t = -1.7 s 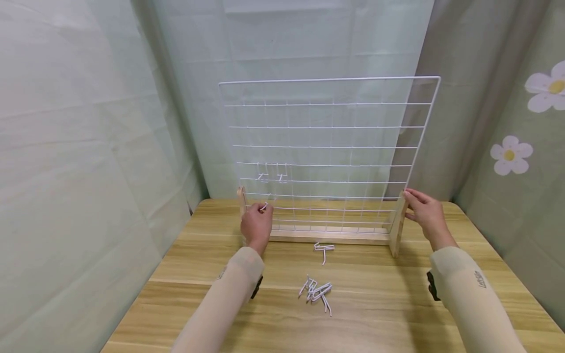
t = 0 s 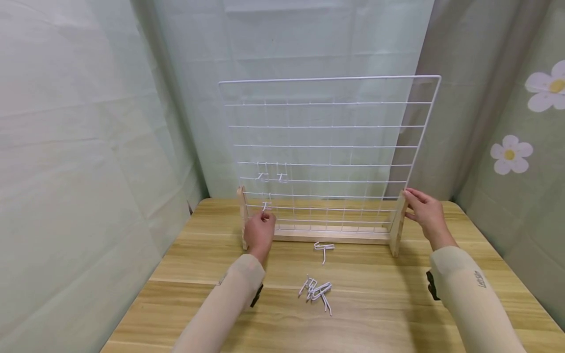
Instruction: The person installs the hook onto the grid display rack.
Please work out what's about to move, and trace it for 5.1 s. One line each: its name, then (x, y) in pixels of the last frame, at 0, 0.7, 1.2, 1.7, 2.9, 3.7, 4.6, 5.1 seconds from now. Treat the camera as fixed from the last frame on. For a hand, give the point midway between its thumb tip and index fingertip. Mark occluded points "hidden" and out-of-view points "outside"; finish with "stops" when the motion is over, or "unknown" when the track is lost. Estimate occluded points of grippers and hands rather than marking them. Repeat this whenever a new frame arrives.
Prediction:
white metal hook: (307, 285) (307, 285) (307, 285) (307, 285) (309, 273) stops
left hand: (262, 217) (278, 232) (292, 247) (296, 266) stops

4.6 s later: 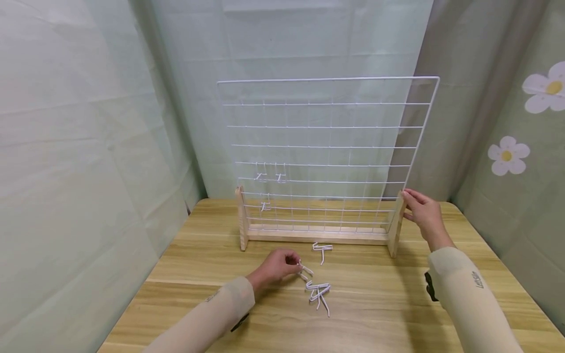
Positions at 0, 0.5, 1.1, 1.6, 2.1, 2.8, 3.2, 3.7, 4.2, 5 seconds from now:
white metal hook: (305, 272) (306, 271) (303, 263) (298, 246) (290, 225) (281, 201) (281, 200) (280, 204) stops
left hand: (291, 269) (293, 270) (290, 266) (286, 250) (281, 228) (272, 204) (272, 201) (272, 206) (271, 210) (265, 217)

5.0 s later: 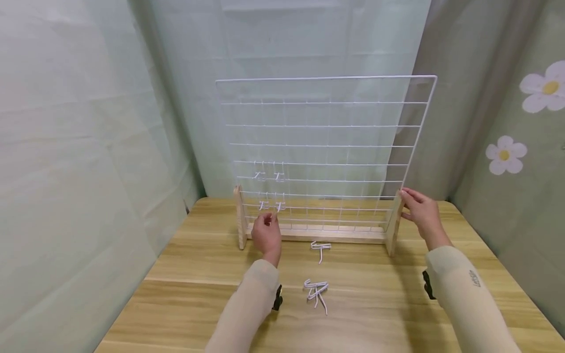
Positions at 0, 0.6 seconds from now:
left hand: (263, 216) (249, 219)

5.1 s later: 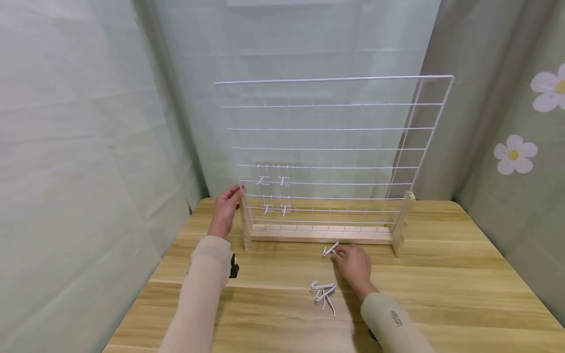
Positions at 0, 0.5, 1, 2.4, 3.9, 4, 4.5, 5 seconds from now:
white metal hook: (331, 250) (331, 250) (331, 250) (377, 230) (371, 173) (370, 173) (368, 175) (366, 179)
right hand: (324, 255) (323, 255) (324, 251) (366, 232) (362, 177) (361, 177) (358, 180) (356, 194)

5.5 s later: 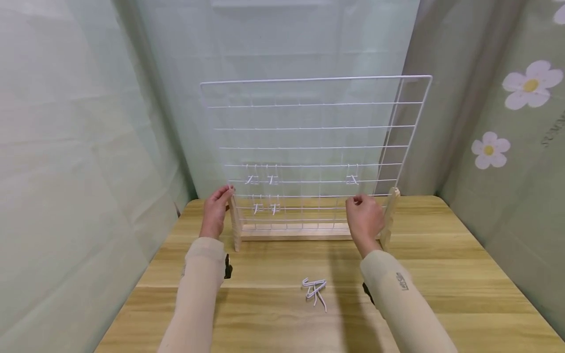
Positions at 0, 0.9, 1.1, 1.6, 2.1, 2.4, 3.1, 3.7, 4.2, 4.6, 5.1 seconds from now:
white metal hook: (317, 291) (317, 291) (317, 291) (317, 291) (317, 291) (317, 291) (317, 291) (316, 291) (319, 284) (319, 282) (321, 279)
right hand: (344, 200) (331, 216) (329, 220) (324, 231) (327, 243) (326, 254) (317, 287) (310, 295) (313, 286) stops

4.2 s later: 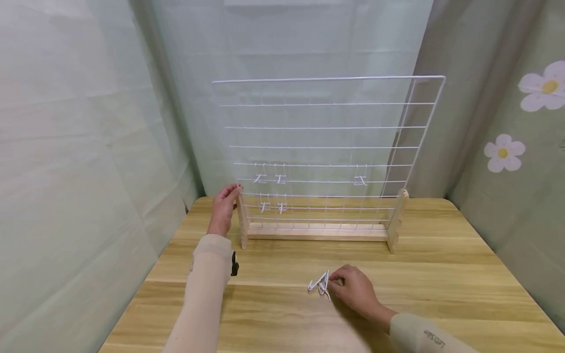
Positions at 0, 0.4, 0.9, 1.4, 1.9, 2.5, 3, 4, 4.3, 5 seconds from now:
white metal hook: (325, 283) (325, 282) (326, 279) (332, 269) (337, 259) (363, 238) (386, 215) (392, 178) (390, 173) (387, 172)
right hand: (319, 285) (318, 288) (318, 285) (324, 272) (328, 261) (353, 241) (373, 219) (382, 181) (379, 174) (376, 176)

